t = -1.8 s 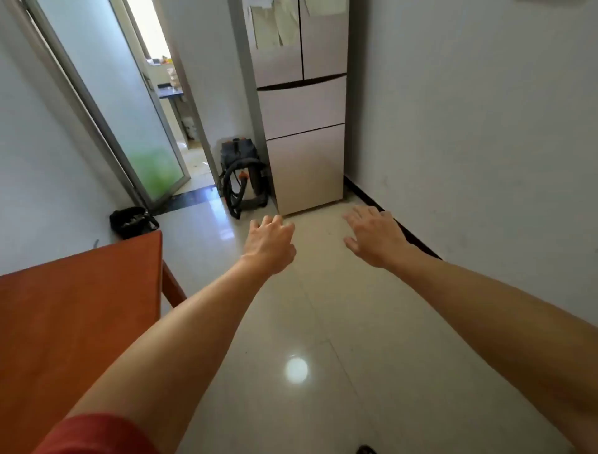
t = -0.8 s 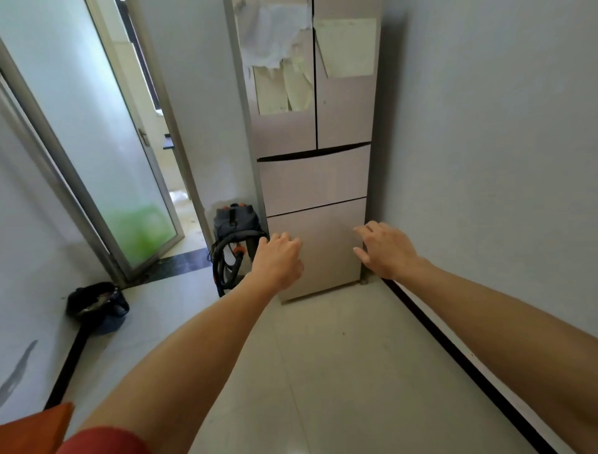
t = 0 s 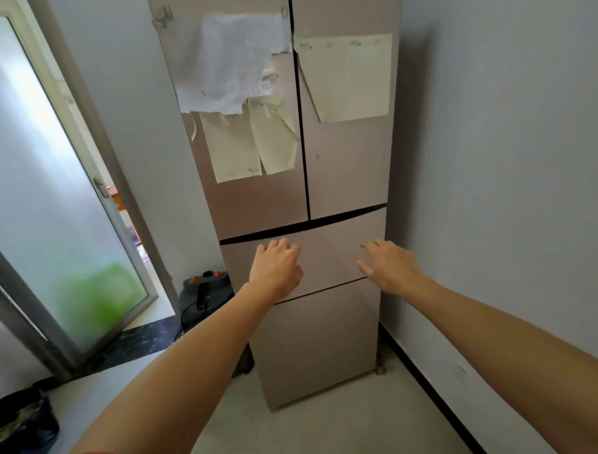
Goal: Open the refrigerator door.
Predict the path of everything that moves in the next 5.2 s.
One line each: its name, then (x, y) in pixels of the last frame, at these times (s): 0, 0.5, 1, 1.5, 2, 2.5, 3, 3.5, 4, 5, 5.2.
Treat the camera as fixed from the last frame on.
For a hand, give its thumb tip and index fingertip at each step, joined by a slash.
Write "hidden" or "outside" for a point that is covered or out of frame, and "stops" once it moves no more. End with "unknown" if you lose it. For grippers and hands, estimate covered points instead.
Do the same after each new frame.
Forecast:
right upper refrigerator door: (346, 105) (346, 105) (346, 135) (354, 132) (403, 130) (439, 91) (438, 89) (445, 95) (404, 126) stops
left upper refrigerator door: (238, 117) (238, 117) (238, 117) (238, 117) (238, 117) (238, 117) (238, 117) (238, 117) (238, 117) (255, 140) (233, 148)
left hand: (299, 262)/(297, 249) (296, 199)/(296, 190) (302, 179)/(314, 166) (331, 190)/(336, 178) (362, 196)/(364, 176) (375, 130)/(365, 119) (411, 121)/(406, 104) (369, 160)/(364, 156) (270, 220)/(277, 231) (271, 228)/(275, 236) (256, 237)/(257, 247)
right hand: (358, 258)/(363, 242) (330, 211)/(337, 212) (344, 201)/(335, 213) (353, 207)/(345, 217) (411, 212)/(401, 222) (425, 188)/(424, 179) (424, 184)/(428, 188) (400, 181)/(397, 175) (308, 164)/(312, 154) (307, 174)/(303, 158) (310, 168)/(303, 162)

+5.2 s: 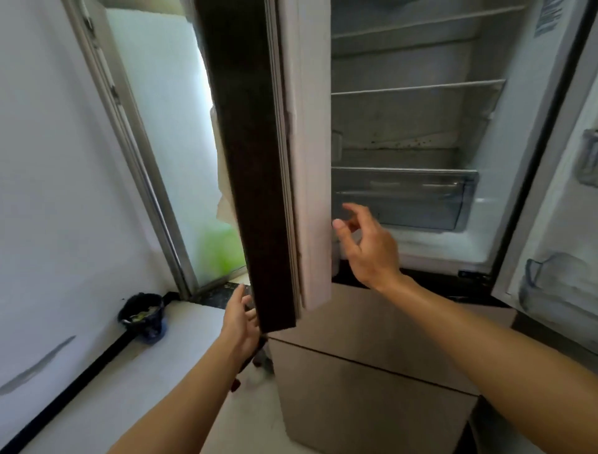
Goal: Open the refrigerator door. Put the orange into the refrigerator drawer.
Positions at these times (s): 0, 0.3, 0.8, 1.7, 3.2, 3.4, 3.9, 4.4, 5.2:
left upper refrigerator door: (262, 164) (208, 159) (192, 152) (191, 160) (191, 160) (191, 160) (191, 160) (191, 160) hidden
clear refrigerator drawer: (402, 199) (402, 199) (402, 199) (402, 199) (362, 220) (362, 223) (378, 235) hidden hidden
left hand: (248, 285)/(259, 293) (160, 277)/(159, 280) (154, 252)/(128, 221) (291, 212)/(296, 201) (321, 197)/(332, 191) (315, 206)/(329, 193) (252, 296)/(256, 285) outside unknown
right hand: (338, 220)/(344, 204) (308, 238)/(314, 227) (228, 256)/(243, 261) (350, 221)/(356, 206) (410, 207)/(401, 199) (404, 211)/(397, 194) (308, 261)/(306, 246) outside unknown

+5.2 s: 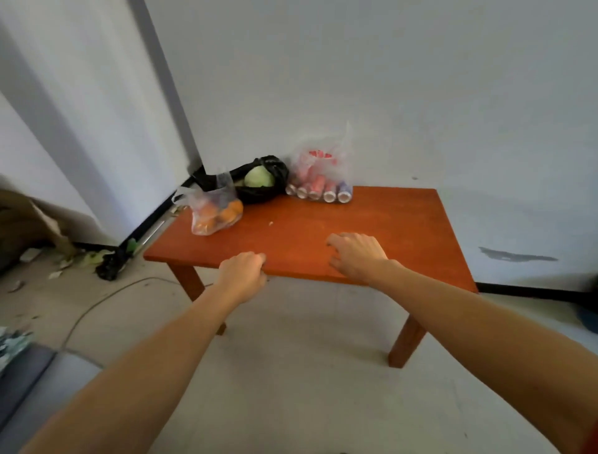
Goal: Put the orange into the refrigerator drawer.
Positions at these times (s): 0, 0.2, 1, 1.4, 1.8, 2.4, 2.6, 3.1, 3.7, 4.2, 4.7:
small clear plastic bag: (213, 208) (213, 208) (213, 208) (212, 212) (219, 216) (214, 222) (215, 222) (218, 220) (218, 220) (218, 220) hidden
orange: hidden hidden hidden hidden hidden (237, 211) (240, 211) (241, 218) (247, 217) (250, 187) (296, 225)
orange: hidden hidden hidden hidden hidden (228, 214) (231, 216) (249, 220) (252, 223) (258, 202) (295, 273)
left hand: (264, 269)/(262, 270) (232, 245)/(233, 245) (175, 176)/(179, 176) (189, 197)/(199, 200) (225, 190)/(234, 194) (228, 206)/(244, 201) (229, 207)/(247, 201) (233, 215)/(247, 212) (239, 214)/(254, 208) (242, 191)/(256, 179) (286, 232)/(307, 221)
right hand: (331, 253)/(326, 241) (289, 226)/(288, 219) (215, 182)/(216, 181) (212, 196)/(213, 200) (234, 212)/(237, 216) (218, 227)/(224, 207) (222, 225)/(232, 208) (239, 219)/(253, 214) (242, 225)/(258, 215) (245, 205)/(264, 190) (277, 275)/(306, 260)

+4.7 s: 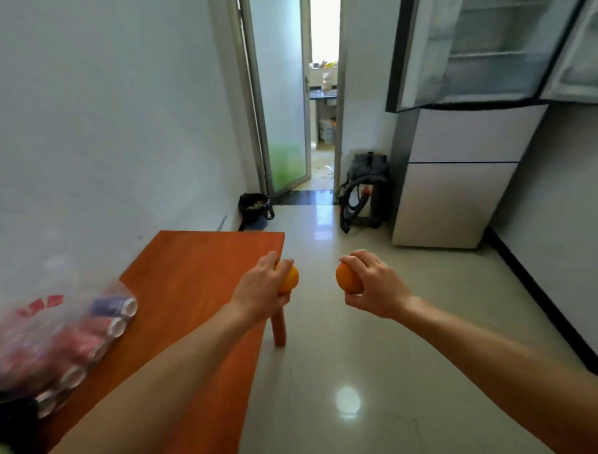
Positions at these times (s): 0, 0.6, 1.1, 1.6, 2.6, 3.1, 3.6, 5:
orange: (287, 278) (444, 197) (472, 133) (500, 93) (475, 66) (460, 83) (472, 71) hidden
orange: (349, 277) (501, 199) (520, 140) (542, 98) (496, 60) (479, 80) (490, 67) hidden
left hand: (288, 295)/(291, 261) (437, 214)/(446, 192) (466, 147)/(475, 128) (500, 102)/(505, 86) (474, 72)/(473, 66) (464, 84)/(460, 81) (475, 62)/(471, 60) (485, 139)/(479, 141)
right hand: (348, 299)/(342, 262) (494, 214)/(497, 186) (511, 151)/(519, 130) (532, 108)/(541, 89) (493, 65)/(492, 60) (480, 81)/(475, 79) (492, 63)/(489, 59) (484, 132)/(472, 130)

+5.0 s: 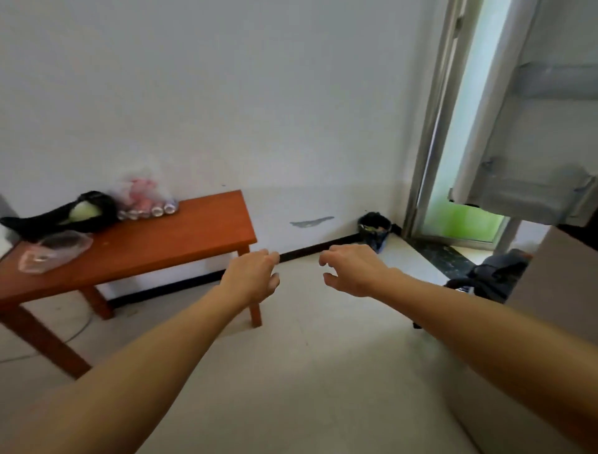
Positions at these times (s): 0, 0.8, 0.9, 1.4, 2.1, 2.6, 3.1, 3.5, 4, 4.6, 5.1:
small clear plastic bag: (56, 251) (56, 251) (56, 251) (56, 251) (53, 249) (69, 265) (58, 269) (55, 275) (37, 274) stops
orange: hidden hidden hidden hidden hidden hidden (28, 247) (29, 249) (22, 248) (24, 243) (37, 236)
orange: hidden hidden hidden hidden hidden (21, 256) (16, 253) (17, 258) (18, 244) (27, 240) (33, 247)
left hand: (281, 269)/(276, 265) (19, 309)/(20, 301) (9, 295)/(9, 289) outside (14, 239)/(19, 239) (40, 239)/(45, 243) (26, 243)/(31, 245) (30, 245)/(44, 242) (26, 243)/(40, 243) (16, 250)/(34, 241) (31, 243)/(48, 233)
right hand: (319, 269)/(317, 256) (67, 289)/(70, 277) (58, 276)/(60, 266) (30, 251)/(31, 246) (36, 237)/(39, 236) (38, 249)/(41, 254) (5, 257)/(26, 248) (12, 261)/(25, 250) (5, 249)/(31, 239) (17, 245)/(40, 234) (25, 252)/(48, 238)

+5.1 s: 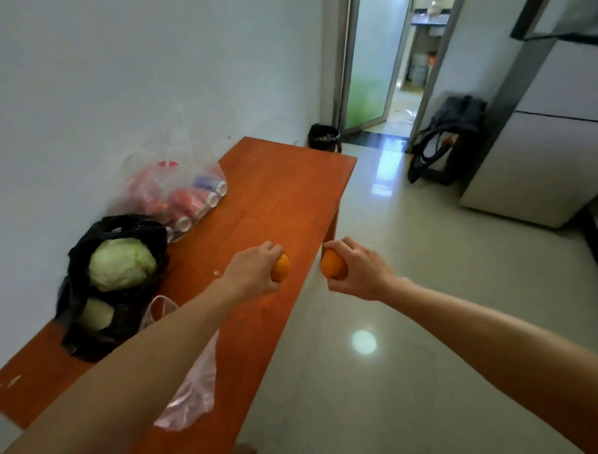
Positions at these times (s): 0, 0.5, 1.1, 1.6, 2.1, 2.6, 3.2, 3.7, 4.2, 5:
orange: (279, 267) (454, 214) (579, 145) outside outside outside outside outside stops
orange: (334, 264) (508, 231) outside outside outside outside outside outside stops
left hand: (281, 284)/(283, 253) (449, 229)/(457, 205) (569, 158)/(585, 141) outside outside outside outside outside outside outside
right hand: (328, 282)/(327, 243) (497, 243)/(503, 213) outside outside outside outside outside outside outside outside

